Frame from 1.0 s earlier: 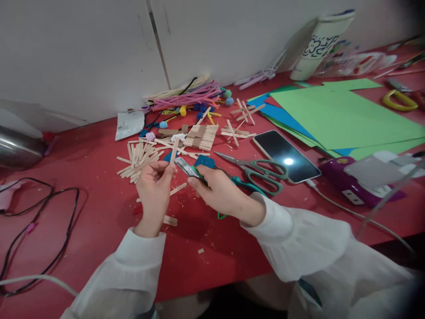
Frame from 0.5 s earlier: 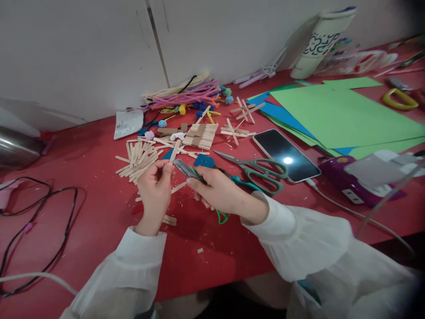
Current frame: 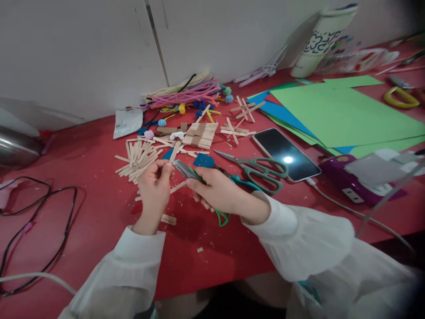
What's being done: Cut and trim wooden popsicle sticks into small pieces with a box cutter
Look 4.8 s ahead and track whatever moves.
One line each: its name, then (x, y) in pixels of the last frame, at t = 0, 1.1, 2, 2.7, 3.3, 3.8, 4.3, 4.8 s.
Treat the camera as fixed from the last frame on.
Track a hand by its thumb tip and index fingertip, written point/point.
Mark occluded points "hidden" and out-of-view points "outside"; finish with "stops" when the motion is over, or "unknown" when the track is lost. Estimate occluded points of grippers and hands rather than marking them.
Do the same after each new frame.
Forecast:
green box cutter: (201, 183) (202, 183) (207, 166) (219, 160) (201, 177) stops
wooden popsicle stick: (173, 155) (176, 158) (181, 157) (195, 164) (173, 155) (176, 155) (176, 155) (178, 158)
left hand: (169, 164)/(171, 166) (171, 165)/(171, 166) (179, 169)/(174, 157) (187, 170)/(184, 160) (169, 163)/(170, 166) (171, 164)/(171, 165) (169, 163)/(171, 165) (171, 166)/(173, 169)
right hand: (188, 181)/(193, 186) (190, 181)/(193, 188) (194, 163)/(204, 167) (202, 150)/(211, 150) (192, 177)/(197, 178) (192, 178)/(196, 177) stops

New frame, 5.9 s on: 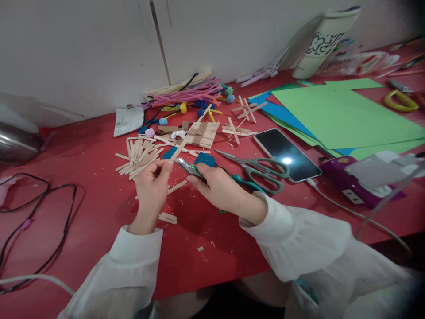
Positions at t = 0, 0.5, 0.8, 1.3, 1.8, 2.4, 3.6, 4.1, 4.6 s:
green box cutter: (201, 178) (202, 179) (204, 183) (202, 186) (199, 179) (200, 181) (204, 179) stops

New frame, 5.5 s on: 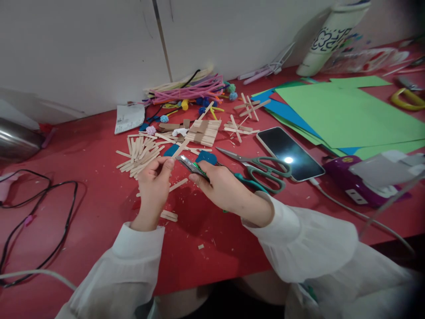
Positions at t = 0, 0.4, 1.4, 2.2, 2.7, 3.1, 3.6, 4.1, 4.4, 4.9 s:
wooden popsicle stick: (178, 152) (178, 154) (180, 155) (181, 158) (179, 155) (180, 156) (181, 156) (183, 161) (181, 157) (179, 157)
left hand: (172, 159)/(173, 161) (171, 161)/(173, 164) (174, 159)/(177, 167) (174, 162)/(177, 169) stops
right hand: (192, 177)/(198, 179) (192, 176)/(196, 178) (194, 175)/(200, 180) (192, 177)/(200, 180) (188, 168)/(195, 181) (192, 174)/(201, 177) (195, 175)/(199, 178) (196, 179)/(200, 180) (190, 174)/(200, 181) (186, 169)/(195, 180)

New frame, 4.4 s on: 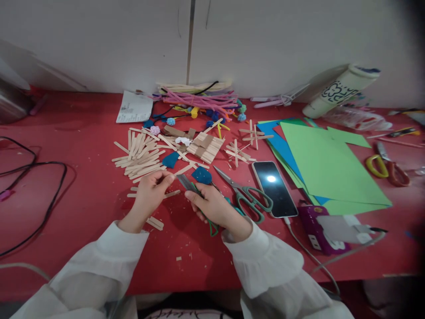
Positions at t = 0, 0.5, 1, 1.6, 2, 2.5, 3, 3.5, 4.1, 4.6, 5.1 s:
green box cutter: (199, 201) (198, 204) (212, 181) (205, 190) (202, 194) (213, 182) (205, 194) (200, 197) (217, 179) (213, 184) (205, 192)
wooden popsicle stick: (181, 171) (179, 170) (191, 184) (189, 188) (187, 190) (191, 183) (188, 184) (184, 189) (186, 184) (184, 175) (181, 173)
left hand: (173, 176)/(173, 182) (172, 175)/(172, 181) (187, 184)/(183, 190) (184, 190)/(184, 196) (181, 192)/(184, 198) (181, 185)/(180, 176) (183, 184)/(182, 187) (178, 185)/(176, 189) (171, 176)/(169, 187) (180, 178)/(179, 185) (177, 177)/(177, 180)
right hand: (186, 192)/(194, 199) (184, 189)/(189, 198) (200, 177)/(204, 175) (191, 189)/(196, 186) (189, 193)/(193, 189) (201, 182)/(206, 181) (192, 189)/(193, 183) (185, 193)/(188, 187) (201, 177)/(209, 175) (204, 182)/(205, 182) (194, 190)/(198, 193)

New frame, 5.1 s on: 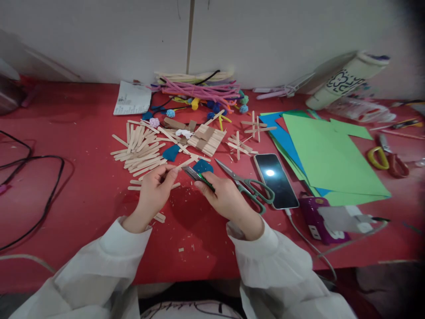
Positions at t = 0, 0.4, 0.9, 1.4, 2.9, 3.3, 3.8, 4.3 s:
green box cutter: (207, 184) (205, 186) (204, 191) (201, 197) (203, 188) (204, 187) (203, 185) (203, 195)
right hand: (196, 183)/(199, 185) (197, 186)/(198, 186) (191, 184)/(199, 195) (189, 183)/(192, 194) (191, 182)/(200, 192) (192, 182)/(201, 192) (192, 183)/(199, 191) (190, 181)/(195, 192)

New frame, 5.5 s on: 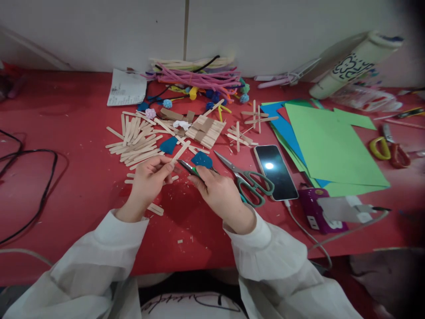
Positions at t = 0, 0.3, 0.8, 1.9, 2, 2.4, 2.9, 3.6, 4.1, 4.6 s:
green box cutter: (200, 177) (201, 181) (201, 181) (201, 184) (200, 188) (202, 176) (202, 179) (199, 187) (224, 172) (232, 193)
wooden popsicle stick: (179, 154) (178, 153) (176, 150) (180, 152) (178, 151) (177, 151) (181, 158) (179, 156) (195, 178) (204, 189)
left hand: (174, 164)/(175, 166) (174, 164)/(175, 166) (173, 162)/(173, 165) (174, 164)/(175, 165) (174, 164)/(174, 164) (175, 160)/(173, 159) (175, 162)/(177, 164) (171, 163)/(174, 164) (189, 177)/(186, 186) (200, 192)/(192, 195)
right hand: (191, 177)/(194, 176) (188, 174)/(195, 185) (189, 171)/(197, 183) (188, 174)/(194, 184) (188, 172)/(192, 182) (191, 172)/(201, 182) (191, 177)/(195, 177) (187, 175)/(191, 185) (207, 171)/(216, 169) (219, 197)/(225, 195)

